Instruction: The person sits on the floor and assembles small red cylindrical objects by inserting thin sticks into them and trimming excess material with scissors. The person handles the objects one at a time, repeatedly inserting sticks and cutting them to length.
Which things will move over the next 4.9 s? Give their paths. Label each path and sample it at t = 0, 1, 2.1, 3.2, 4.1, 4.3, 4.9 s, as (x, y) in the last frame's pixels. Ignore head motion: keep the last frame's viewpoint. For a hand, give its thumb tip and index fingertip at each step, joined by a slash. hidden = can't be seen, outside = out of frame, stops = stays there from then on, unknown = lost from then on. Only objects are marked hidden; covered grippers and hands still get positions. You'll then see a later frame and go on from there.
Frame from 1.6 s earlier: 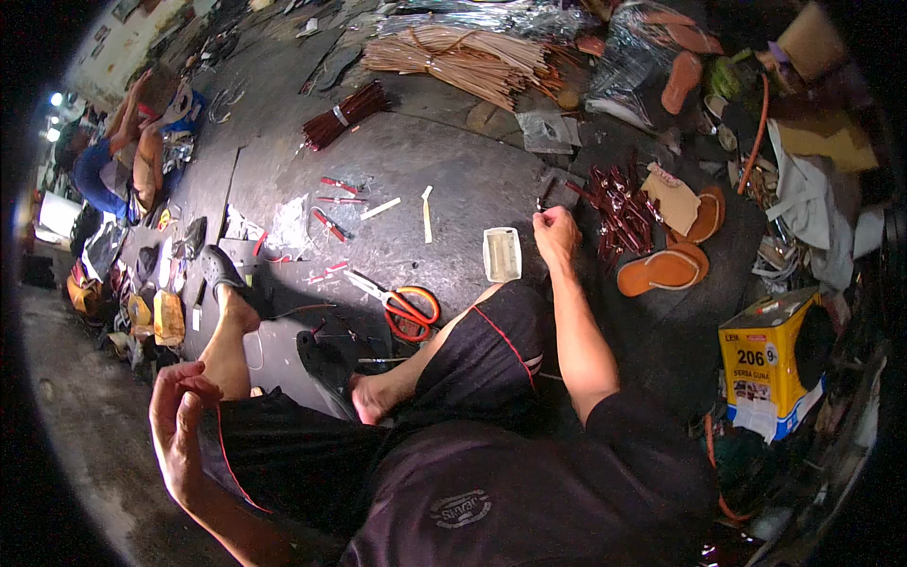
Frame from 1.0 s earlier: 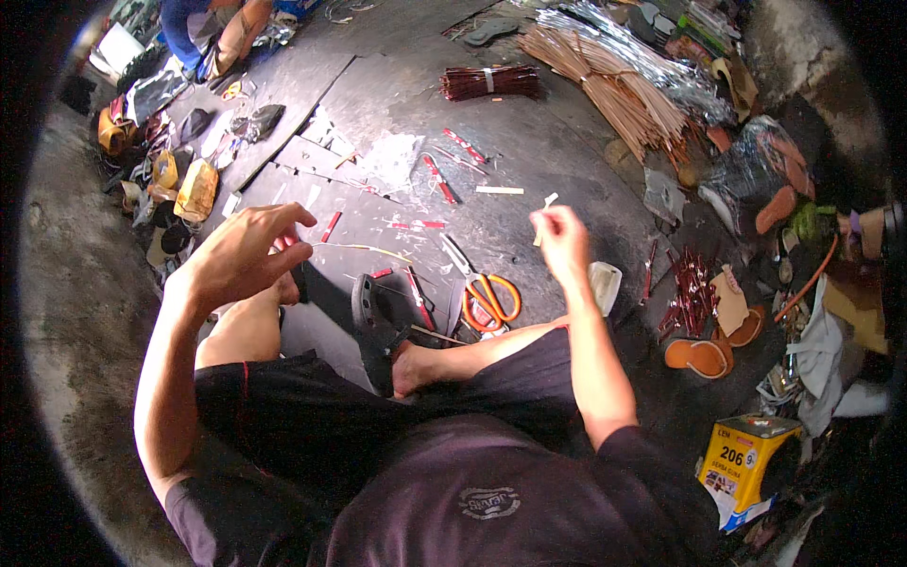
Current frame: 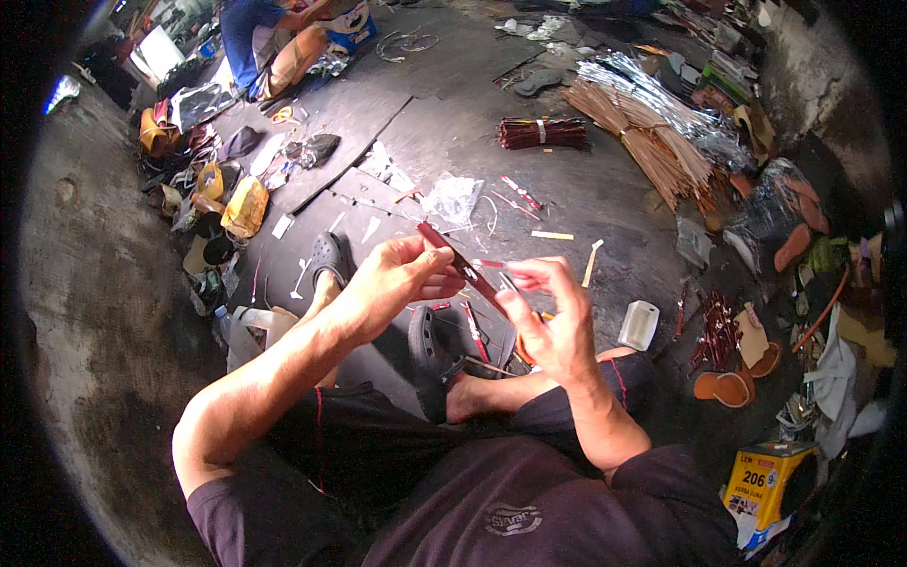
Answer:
dark red strap with metal buckle: (465, 268) (389, 225) (443, 251) (413, 274) (419, 275) (418, 273) (426, 279)
short red strip piece: (490, 264) (488, 268) (520, 262) (554, 288) (548, 282) (538, 285) (478, 302)
left hand: (445, 245)/(454, 258) (380, 214)/(389, 210) (430, 245)/(443, 241) (416, 254)/(432, 255) (424, 257)/(438, 258) (423, 255)/(439, 259) (467, 275)/(474, 278)
right hand: (507, 291)/(518, 267) (491, 274)/(492, 271) (531, 270)/(524, 269) (608, 279)/(609, 276) (550, 287)/(552, 282) (545, 285)/(545, 281) (486, 323)/(487, 313)

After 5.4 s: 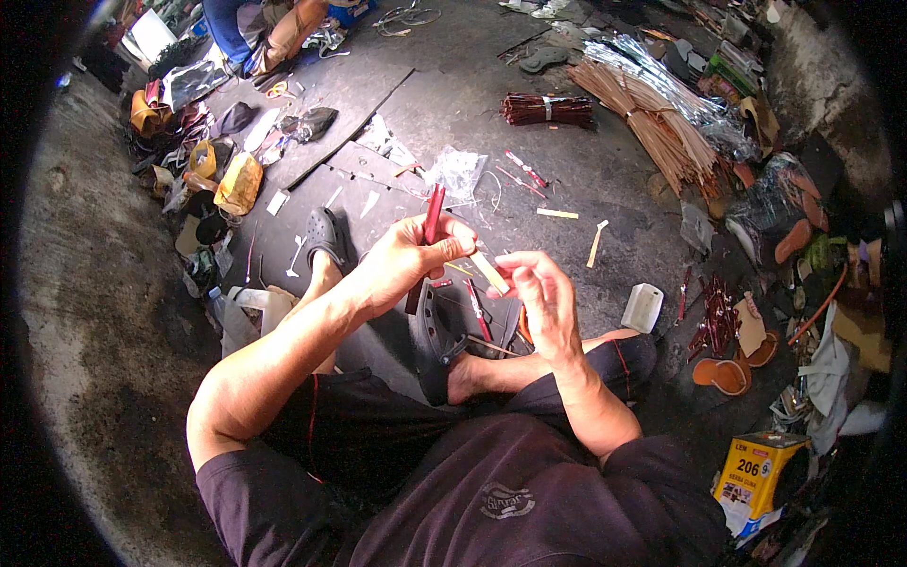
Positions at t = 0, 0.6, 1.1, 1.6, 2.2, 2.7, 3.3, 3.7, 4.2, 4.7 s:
dark red strap with metal buckle: (425, 249) (426, 235) (438, 235) (438, 251) (410, 228) (412, 214) (422, 236) (404, 216) (412, 208) (416, 213)
short red strip piece: (489, 272) (484, 269) (489, 274) (495, 250) (478, 212) (466, 233) (477, 217) (451, 205) (446, 203) (447, 211)
orange-handled scissors: (526, 323) (526, 323) (526, 323) (526, 323) (533, 298) (546, 293) (554, 223) (511, 242) (490, 299) (491, 302)
left hand: (471, 243)/(472, 247) (473, 247)/(466, 216) (483, 253)/(480, 230) (467, 248)/(473, 246) (455, 223)/(462, 225) (450, 226)/(459, 225) (464, 233)/(464, 243) (449, 205)/(453, 214) (451, 213)/(450, 219) (449, 219)/(449, 223)
right hand: (512, 273)/(505, 267) (492, 269)/(487, 266) (505, 255)/(475, 267) (505, 260)/(498, 260) (535, 312)/(544, 297) (539, 306)/(545, 300) (492, 242)/(517, 233) (484, 270)/(492, 258) (495, 337)/(485, 306) (485, 336)/(490, 313)

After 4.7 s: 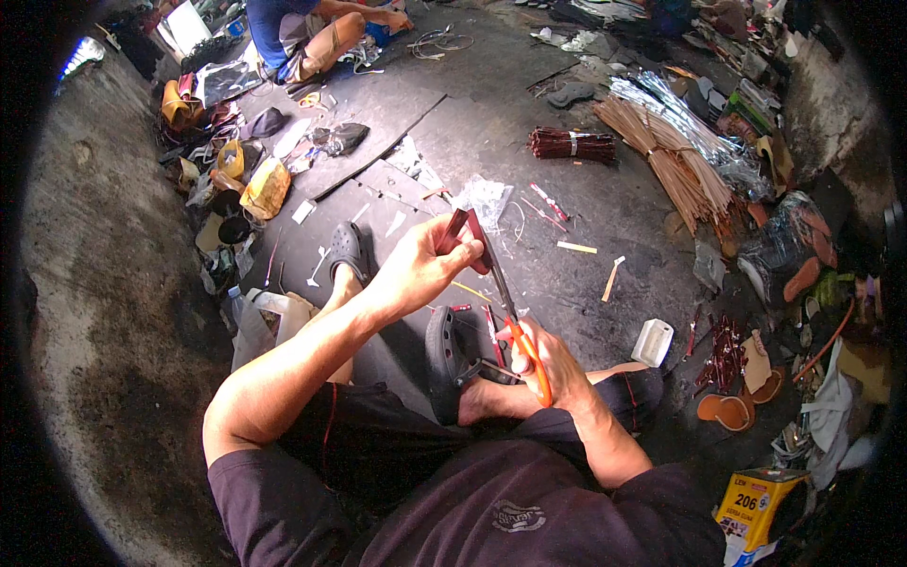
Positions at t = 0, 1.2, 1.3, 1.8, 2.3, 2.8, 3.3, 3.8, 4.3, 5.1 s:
dark red strap with metal buckle: (449, 237) (464, 249) (463, 248) (463, 253) (474, 268) (483, 271) (454, 264) (498, 254) (505, 262) (503, 268)
short red strip piece: (478, 238) (486, 253) (489, 257) (490, 262) (502, 280) (520, 272) (557, 271) (532, 279) hidden hidden
orange-handled scissors: (516, 326) (517, 333) (518, 334) (517, 330) (568, 317) (605, 331) stops
left hand: (481, 246)/(479, 250) (493, 259)/(491, 266) (493, 257)/(489, 266) (495, 265)/(492, 278) (506, 282)/(499, 287) (496, 275)/(485, 280) (466, 241)/(477, 225) (476, 238)/(497, 236) (481, 246)/(504, 250) (491, 263)/(507, 261)
right hand: (504, 359)/(509, 338) (509, 368)/(509, 347) (509, 370)/(509, 347) (504, 365)/(508, 344) (565, 323)/(579, 313) (532, 268)/(523, 266) (564, 277)/(558, 267) (544, 283)/(534, 279) (528, 275)/(520, 281) (517, 272)/(514, 278)

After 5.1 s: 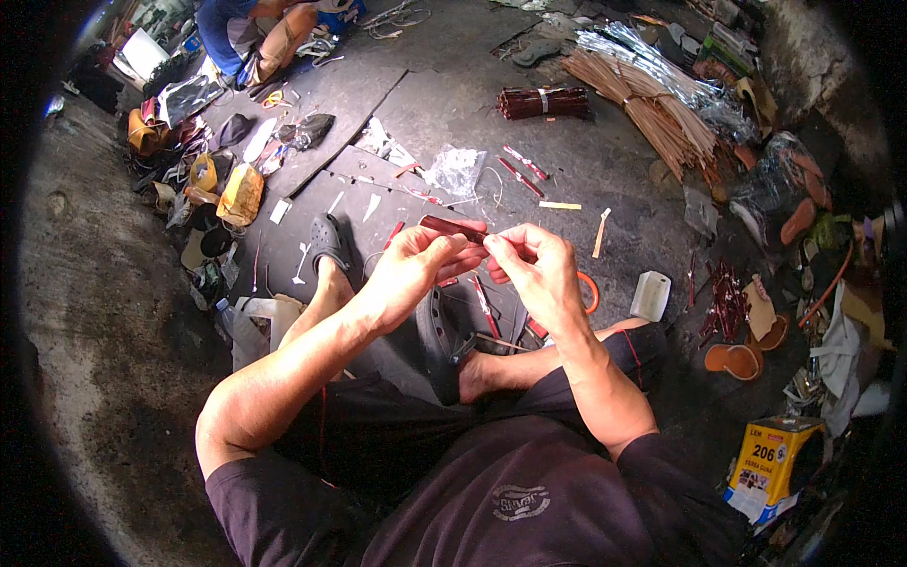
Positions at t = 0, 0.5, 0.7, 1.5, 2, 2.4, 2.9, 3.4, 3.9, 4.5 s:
dark red strap with metal buckle: (478, 238) (466, 236) (466, 238) (463, 236) (469, 240) (470, 244) (470, 244) (446, 227) (439, 210) (435, 214)
orange-handled scissors: (582, 291) (582, 291) (582, 291) (582, 291) (582, 291) (582, 291) (582, 291) (582, 291) (559, 288) (533, 265)
left hand: (463, 235)/(481, 230) (464, 232)/(467, 227) (464, 233)/(464, 229) (460, 233)/(462, 226) (467, 237)/(469, 230) (472, 246)/(473, 234) (461, 238)/(435, 186) (444, 236)/(448, 239) (442, 215)/(442, 221) (433, 221)/(431, 219)
right hand: (492, 240)/(491, 247) (499, 253)/(497, 257) (501, 254)/(499, 261) (498, 249)/(503, 258) (501, 246)/(516, 228) (480, 253)/(491, 241) (488, 251)/(493, 245) (567, 275)/(579, 261) (568, 306)/(577, 282) (525, 311)/(545, 258)

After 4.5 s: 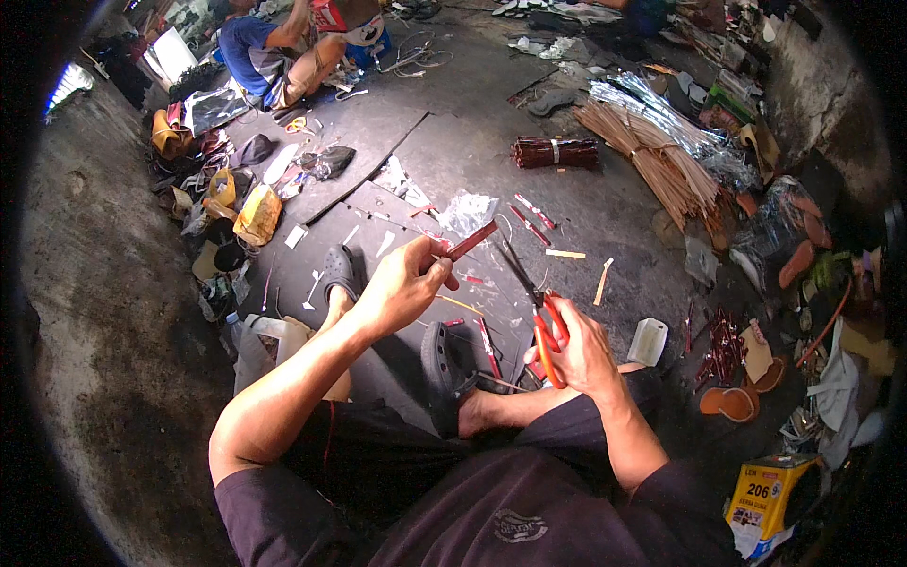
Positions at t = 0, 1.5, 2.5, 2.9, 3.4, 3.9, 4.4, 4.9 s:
dark red strap with metal buckle: (451, 255) (486, 275) (484, 287) (483, 276) (478, 268) (476, 264) (469, 269) (475, 287)
orange-handled scissors: (539, 302) (531, 276) (515, 309) (542, 288) (543, 319) (536, 318) (544, 320) (591, 337)
left hand: (449, 262)/(446, 260) (473, 287)/(472, 275) (477, 291)/(476, 268) (476, 286)/(482, 268) (474, 276)/(471, 256) (476, 275)/(474, 272) (467, 276)/(462, 269) (473, 289)/(468, 284)
right hand: (528, 351)/(549, 302) (511, 279)/(527, 256) (491, 306)/(506, 289) (511, 308)/(530, 276) (523, 359)/(553, 313) (525, 354)/(556, 318) (539, 347)/(560, 324) (560, 315)/(573, 297)

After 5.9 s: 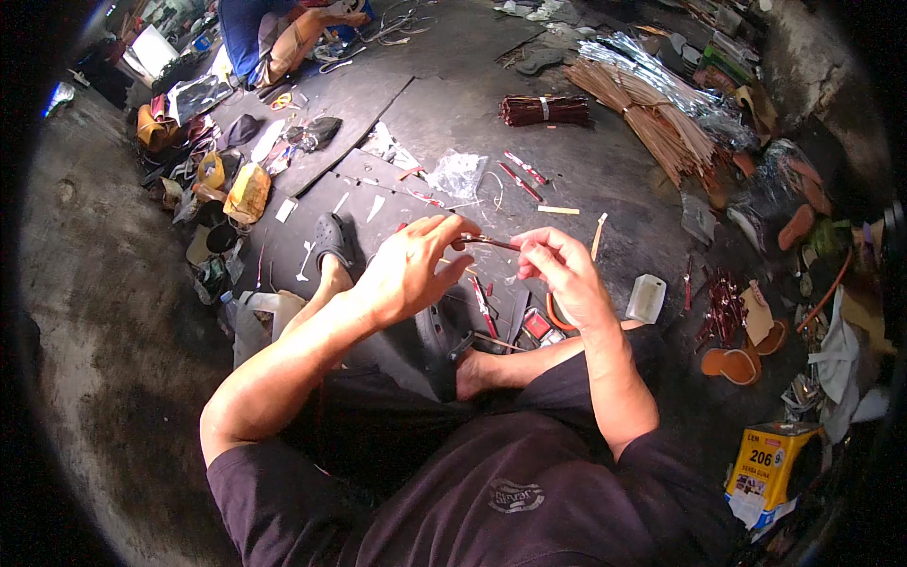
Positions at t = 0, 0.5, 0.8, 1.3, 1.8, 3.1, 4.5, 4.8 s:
dark red strap with metal buckle: (471, 240) (502, 236) (500, 236) (739, 274) hidden hidden hidden hidden
dark red strap with metal buckle: (520, 181) (520, 181) (520, 181) (520, 181) (520, 181) (477, 209) (487, 236) (505, 234)
left hand: (469, 256)/(473, 233) (462, 246)/(471, 246) (452, 240)/(462, 235) (431, 256)/(439, 242) (431, 257)/(436, 244) (440, 227)/(438, 219) (455, 221)/(469, 218) (440, 213)/(447, 213)
right hand: (530, 246)/(516, 247) (544, 250)/(522, 235) (525, 261)/(506, 252) (738, 302)/(742, 302) (702, 264)/(703, 262) (499, 242)/(501, 239) (519, 262)/(530, 241) (558, 251)/(549, 236)

